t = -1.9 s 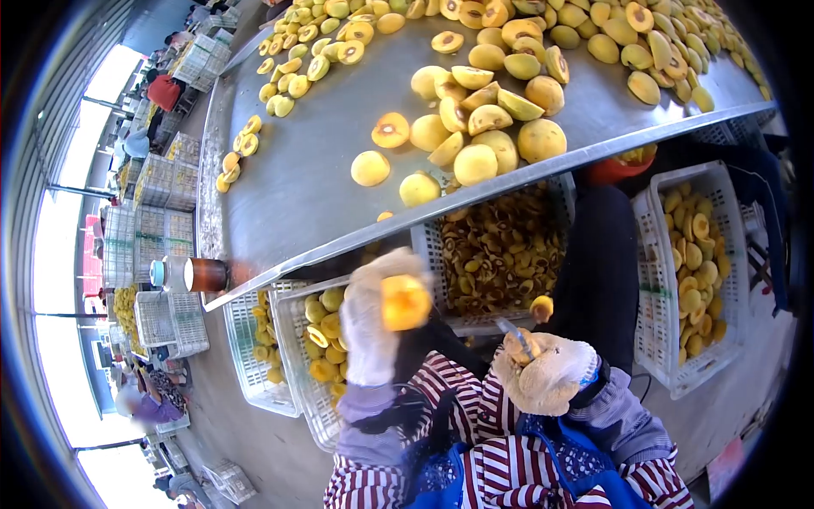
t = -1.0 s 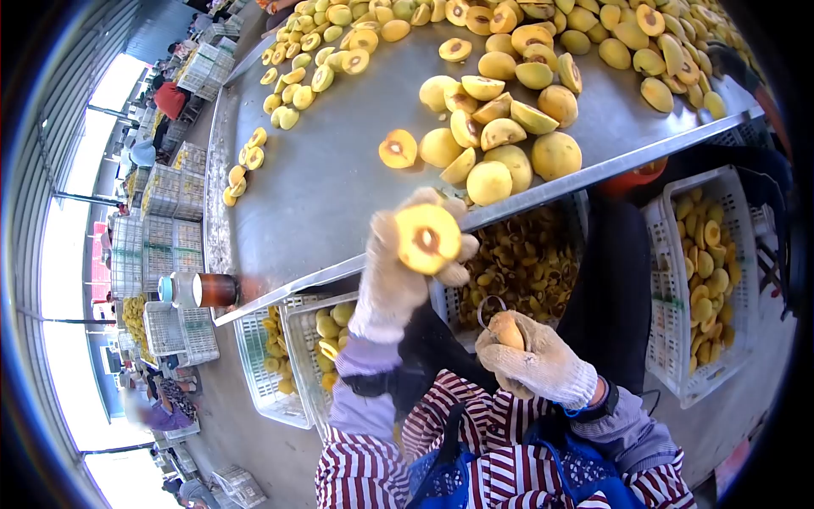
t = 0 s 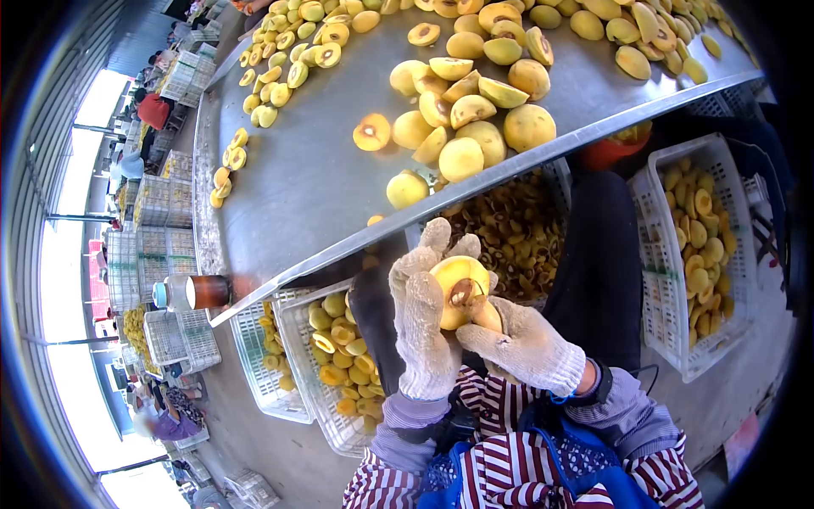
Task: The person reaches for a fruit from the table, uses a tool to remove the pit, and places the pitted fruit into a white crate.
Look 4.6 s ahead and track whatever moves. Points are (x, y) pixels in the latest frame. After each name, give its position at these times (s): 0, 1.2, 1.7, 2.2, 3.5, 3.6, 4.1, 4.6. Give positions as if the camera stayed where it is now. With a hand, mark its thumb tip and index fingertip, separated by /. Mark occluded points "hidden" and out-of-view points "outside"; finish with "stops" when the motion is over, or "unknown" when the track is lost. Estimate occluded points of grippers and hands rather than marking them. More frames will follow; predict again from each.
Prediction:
pitting tool with wooden handle: (482, 312) (510, 309) (497, 302) (486, 297) (490, 315) (493, 319) (489, 349) (492, 346)
yellow peach half: (407, 190) (407, 190) (389, 173) (423, 226) (485, 282) (492, 286) (505, 317) (339, 334)
left hand: (419, 284)/(428, 239) (327, 291)/(325, 287) (395, 172)/(383, 158) (444, 222)/(433, 177) (453, 264)/(473, 237) (466, 266)/(482, 249) (447, 282)/(511, 283) (280, 341)/(304, 320)
right hand: (460, 336)/(459, 324) (511, 334)/(517, 358) (477, 328)/(495, 344) (467, 317)/(476, 317) (468, 341)/(481, 360) (478, 345)/(489, 373) (501, 372)/(493, 397) (497, 378)/(504, 393)

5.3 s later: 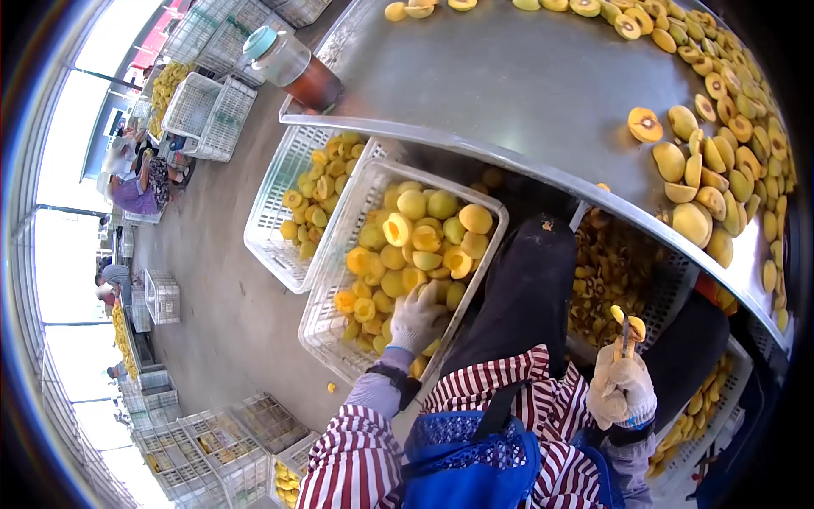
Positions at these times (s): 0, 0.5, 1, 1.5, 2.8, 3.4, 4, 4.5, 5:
pitting tool with wooden handle: (625, 345) (601, 338) (605, 329) (657, 232) (659, 185) (657, 184) (662, 187) (656, 181) (661, 179)
left hand: (444, 313)/(447, 299) (430, 249)/(415, 223) (416, 263)/(397, 241) (401, 344)/(388, 331) (318, 255)/(312, 249) (313, 249)/(309, 244) (353, 227)/(340, 233) (354, 236)/(340, 241) (355, 240)/(340, 245)
right hand: (616, 367)/(610, 388) (589, 361)/(586, 378) (592, 352)/(589, 371) (648, 241)/(644, 264) (666, 187)/(666, 215) (665, 186)/(667, 213) (664, 188)/(665, 213) (655, 185)/(658, 206) (655, 191)/(660, 208)

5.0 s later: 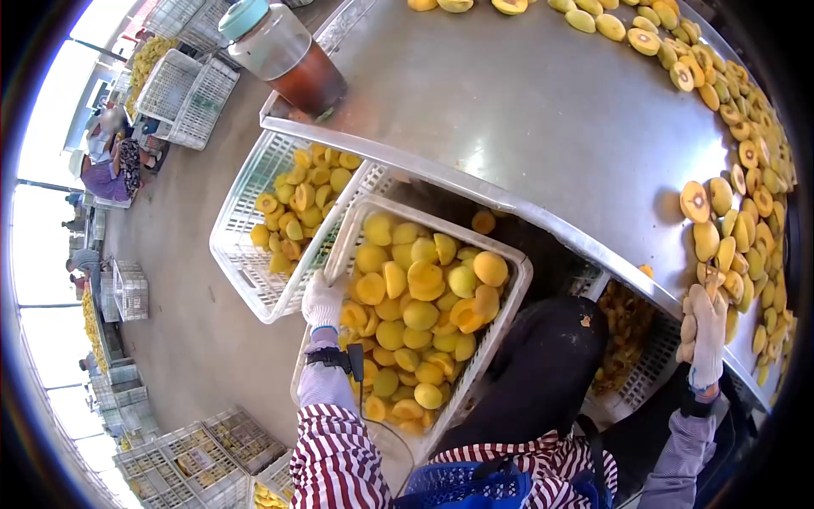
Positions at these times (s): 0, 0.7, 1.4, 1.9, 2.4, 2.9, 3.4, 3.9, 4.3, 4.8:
pitting tool with wooden handle: (707, 280) (705, 285) (708, 287) (709, 286) (709, 296) (643, 477) (646, 455) (686, 419) (680, 432) (678, 438)
yellow peach half: (733, 288) (733, 288) (733, 288) (733, 288) (733, 288) (733, 288) (733, 288) (736, 287) (726, 336) (688, 411)
white plastic crate: (412, 321) (409, 328) (406, 326) (409, 313) (387, 334) (607, 449) stops
left hand: (344, 277)/(324, 279) (339, 304)/(312, 289) (348, 419)/(355, 421) (336, 403)/(340, 406) (337, 407)/(338, 411) (421, 440)/(376, 390) (666, 460)/(673, 439) (735, 310)/(745, 283) (738, 363)/(742, 313) (718, 409)/(710, 376)
right hand: (699, 291)/(699, 310) (698, 287)/(697, 313) (694, 291)/(693, 308) (698, 293)/(697, 313) (700, 298)/(697, 318) (624, 482)/(625, 481) (641, 467)/(634, 449) (687, 428)/(673, 423) (677, 448)/(670, 427) (671, 449)/(677, 431)

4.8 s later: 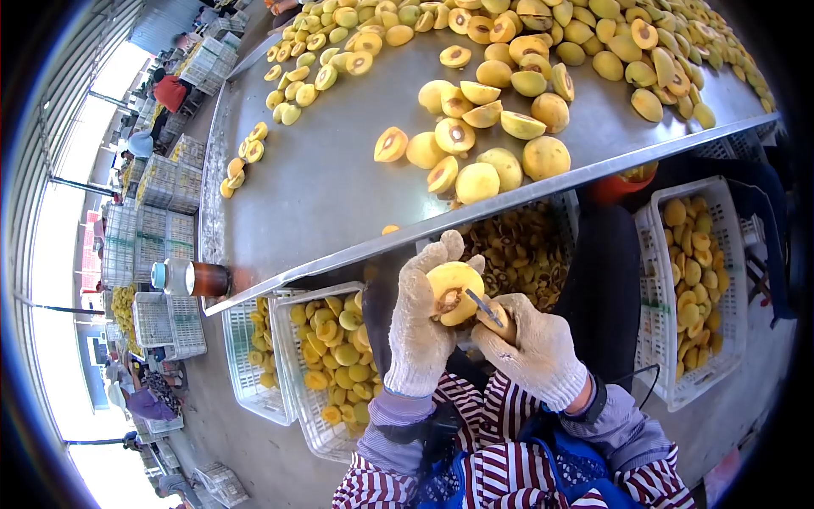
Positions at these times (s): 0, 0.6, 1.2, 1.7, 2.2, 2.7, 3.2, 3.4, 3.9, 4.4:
pitting tool with wooden handle: (492, 317) (484, 334) (484, 336) (480, 343) (513, 321) (499, 343) (508, 338) (512, 328) (488, 342) (486, 342)
yellow peach half: (453, 291) (468, 312) (474, 314) (478, 313) (503, 339) (453, 337) (467, 345) (477, 340) (459, 326) (483, 323)
left hand: (408, 277)/(439, 248) (433, 293)/(455, 263) (451, 298)/(465, 272) (435, 290)/(460, 269) (486, 325)/(492, 290) (414, 326)/(440, 282) (442, 328)/(453, 294) (485, 331)/(476, 298) (409, 309)/(442, 274) (452, 330)/(451, 278)
right hand: (476, 335)/(492, 311) (471, 357)/(487, 337) (471, 359)/(485, 340) (468, 359)/(490, 345) (508, 344)/(515, 311) (480, 366)/(494, 332) (486, 356)/(510, 319) (490, 346)/(508, 312) (471, 363)/(489, 336) (470, 364)/(479, 338)

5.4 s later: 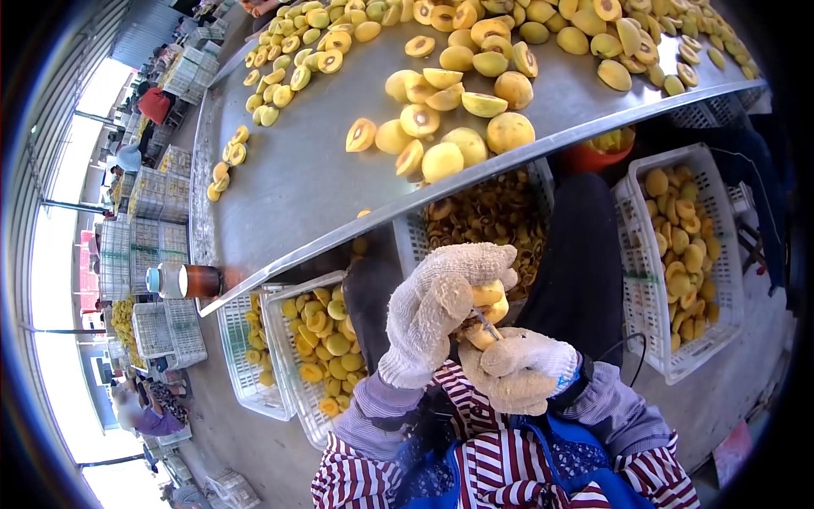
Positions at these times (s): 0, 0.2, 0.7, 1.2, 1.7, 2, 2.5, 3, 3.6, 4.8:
pitting tool with wooden handle: (481, 332) (476, 359) (464, 333) (475, 267) (464, 253) (476, 249) (466, 267) (469, 278) (475, 278) (503, 262)
yellow peach half: (488, 299) (482, 309) (264, 354) hidden hidden hidden hidden hidden hidden hidden
yellow peach half: (410, 158) (410, 158) (410, 158) (411, 154) (418, 168) (422, 172) (448, 233) (460, 241) (471, 244) hidden
yellow peach half: (443, 163) (443, 163) (443, 163) (443, 163) (443, 163) (443, 163) (443, 163) (443, 163) (443, 163) (456, 144)
left hand: (454, 290)/(494, 260) (429, 272)/(492, 257) (283, 357)/(274, 342) (408, 147)/(382, 153) (421, 164)/(398, 160) (415, 161)/(402, 151) (407, 210)/(439, 197) (430, 202)/(461, 200) (447, 209)/(475, 212) (467, 144)/(443, 127)
right hand: (483, 350)/(478, 380) (475, 393)/(469, 403) (476, 356)/(471, 375) (462, 296)/(469, 310) (440, 276)/(438, 267) (450, 266)/(450, 261) (449, 288)/(465, 284) (448, 304)/(455, 303) (455, 298)/(462, 309) (488, 291)/(491, 292)

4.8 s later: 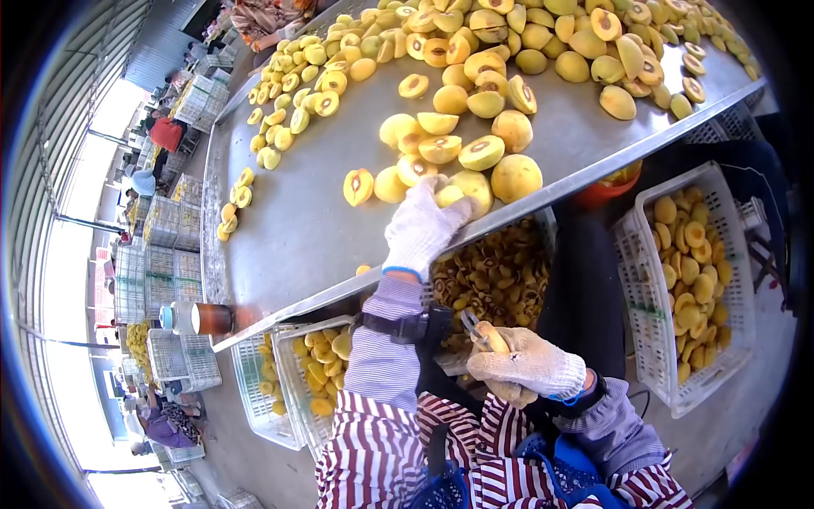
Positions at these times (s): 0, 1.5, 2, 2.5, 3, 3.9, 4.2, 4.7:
pitting tool with wooden handle: (487, 336) (481, 323) (508, 308) (476, 327) (480, 336) (493, 350) (506, 346) (482, 334)
yellow peach half: (450, 199) (459, 301) (456, 323) (450, 309) (469, 302) (510, 318) (433, 315) hidden
left hand: (459, 202)/(435, 182) (429, 303)/(433, 259) (471, 328)/(454, 282) (414, 298)/(430, 268) (448, 318)/(445, 274) (475, 295)/(517, 281) (388, 286)/(420, 267) (379, 229)/(364, 202)
right hand: (469, 366)/(476, 362) (460, 342)/(472, 333) (480, 327)/(482, 316) (457, 348)/(474, 339) (460, 361)/(461, 357) (522, 358)/(523, 381) (513, 359)/(511, 385) (475, 368)/(489, 382)

